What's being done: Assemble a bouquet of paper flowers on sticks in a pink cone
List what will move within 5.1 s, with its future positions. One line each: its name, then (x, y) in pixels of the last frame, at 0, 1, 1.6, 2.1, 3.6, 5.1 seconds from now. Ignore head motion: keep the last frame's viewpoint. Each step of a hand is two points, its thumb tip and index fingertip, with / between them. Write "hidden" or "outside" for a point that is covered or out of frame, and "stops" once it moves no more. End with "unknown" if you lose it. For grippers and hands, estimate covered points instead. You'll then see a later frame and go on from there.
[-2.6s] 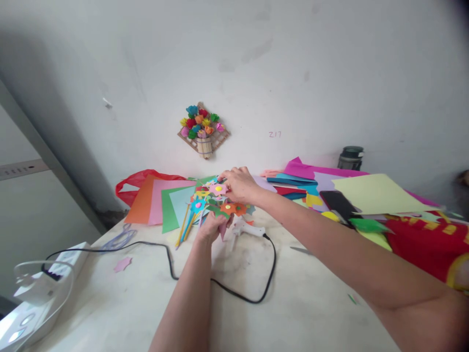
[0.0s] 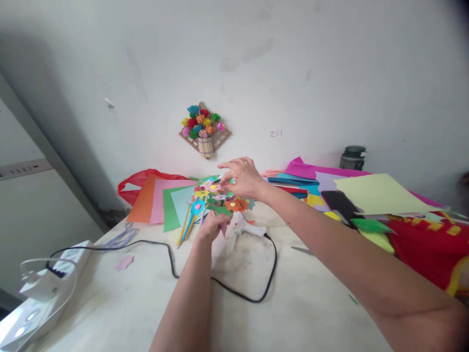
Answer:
paper flower bouquet in pink cone: (221, 203) (211, 199) (212, 193) (211, 194) (218, 197) (218, 198)
left hand: (230, 218)/(227, 215) (222, 211)/(219, 207) (227, 205)/(223, 206) (227, 208)/(219, 199) (229, 210)/(225, 203) (229, 211)/(226, 205)
right hand: (224, 185)/(221, 186) (219, 234)/(217, 227) (237, 222)/(230, 219) (231, 182)/(227, 176) (222, 190)/(222, 192) (222, 189)/(221, 190)

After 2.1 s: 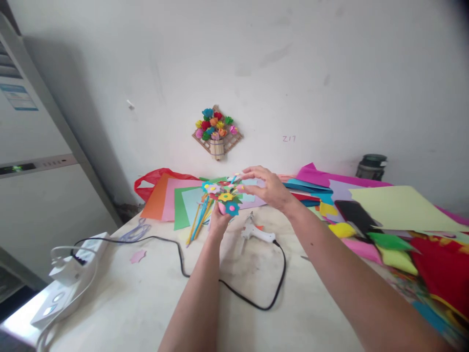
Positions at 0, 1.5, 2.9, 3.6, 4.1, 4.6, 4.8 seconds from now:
green paper flower on pale yellow stick: hidden hidden hidden (243, 181) (270, 151) (281, 152) (274, 161)
right hand: (244, 187)/(241, 180) (234, 194)/(234, 195) (234, 192)/(233, 194) (238, 182)/(234, 177) (272, 142)/(273, 147) (283, 141)/(289, 148) (275, 150)/(283, 155)

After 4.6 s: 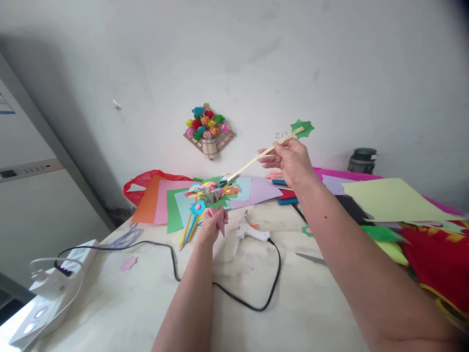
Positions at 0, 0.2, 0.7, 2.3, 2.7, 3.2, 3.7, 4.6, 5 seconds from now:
paper flower bouquet in pink cone: (213, 199) (209, 200) (210, 198) (230, 191) (230, 193) (216, 193) (212, 192) (205, 193) (217, 195)
green paper flower on pale yellow stick: (270, 150) (264, 159) (235, 196) (252, 206) (255, 207) (237, 206) (233, 204) (225, 200) (237, 208)
large black-handled scissors: (314, 259) (314, 259) (314, 259) (314, 259) (353, 267) (309, 236) (272, 233) (284, 220) (291, 230)
left hand: (223, 209)/(223, 212) (219, 207)/(216, 203) (227, 203)/(222, 200) (254, 201)/(245, 196) (255, 201)/(246, 197) (235, 198)/(226, 196) (230, 197)/(221, 194) (225, 197)/(216, 194) (238, 201)/(231, 197)
right hand: (271, 139)/(278, 146) (265, 148)/(272, 153) (234, 188)/(237, 188) unknown

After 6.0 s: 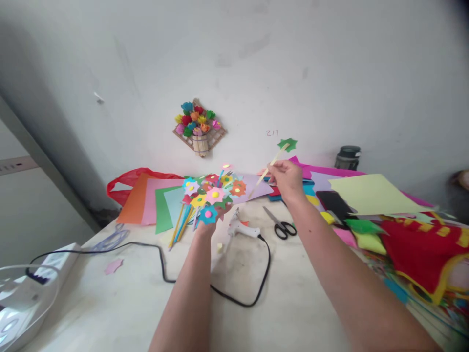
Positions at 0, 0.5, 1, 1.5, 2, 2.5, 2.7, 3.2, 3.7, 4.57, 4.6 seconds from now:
green paper flower on pale yellow stick: (270, 168) (289, 142) (242, 160) (232, 171) (229, 172) (229, 175) (228, 178) (227, 181) (226, 183) hidden hidden
left hand: (230, 208)/(224, 202) (227, 209)/(226, 206) (228, 213)/(226, 209) (229, 213)/(225, 213) (229, 214)/(225, 216) stops
right hand: (267, 165)/(270, 167) (284, 139)/(285, 145) (237, 156)/(245, 163) (229, 170)/(233, 172) (226, 172)/(229, 174) (225, 174)/(225, 174) (223, 177)/(228, 182) (221, 183)/(225, 187) (219, 188)/(222, 191) (220, 190)/(219, 187) (220, 190)/(218, 185)

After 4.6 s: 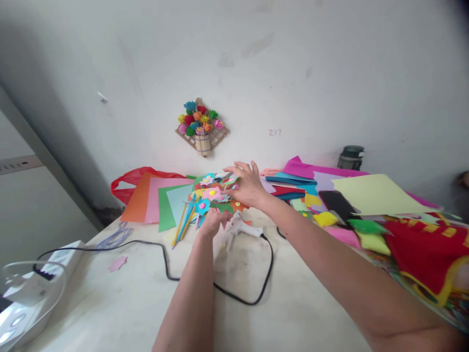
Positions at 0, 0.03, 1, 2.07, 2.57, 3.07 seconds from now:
right hand: (223, 189)/(223, 186) (223, 189)/(222, 184) (233, 194)/(228, 200) (230, 195)/(228, 201) (229, 196)/(228, 201) (229, 198)/(226, 196)

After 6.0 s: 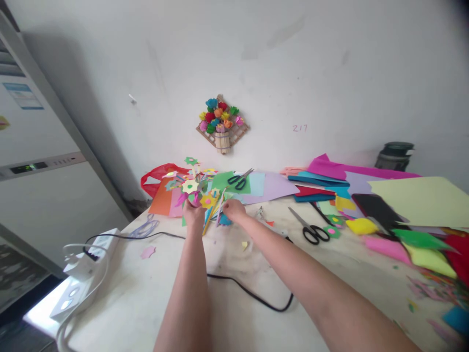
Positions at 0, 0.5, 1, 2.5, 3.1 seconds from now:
paper flower bouquet in pink cone: hidden (203, 188) (213, 186) (226, 191) (221, 191)
paper flower on lavender stick: (221, 207) hidden hidden (251, 160) (256, 166)
right hand: (225, 210)/(222, 212) (217, 202)/(220, 204) (234, 187)/(233, 190) (247, 161)/(248, 162) (255, 164)/(255, 163)

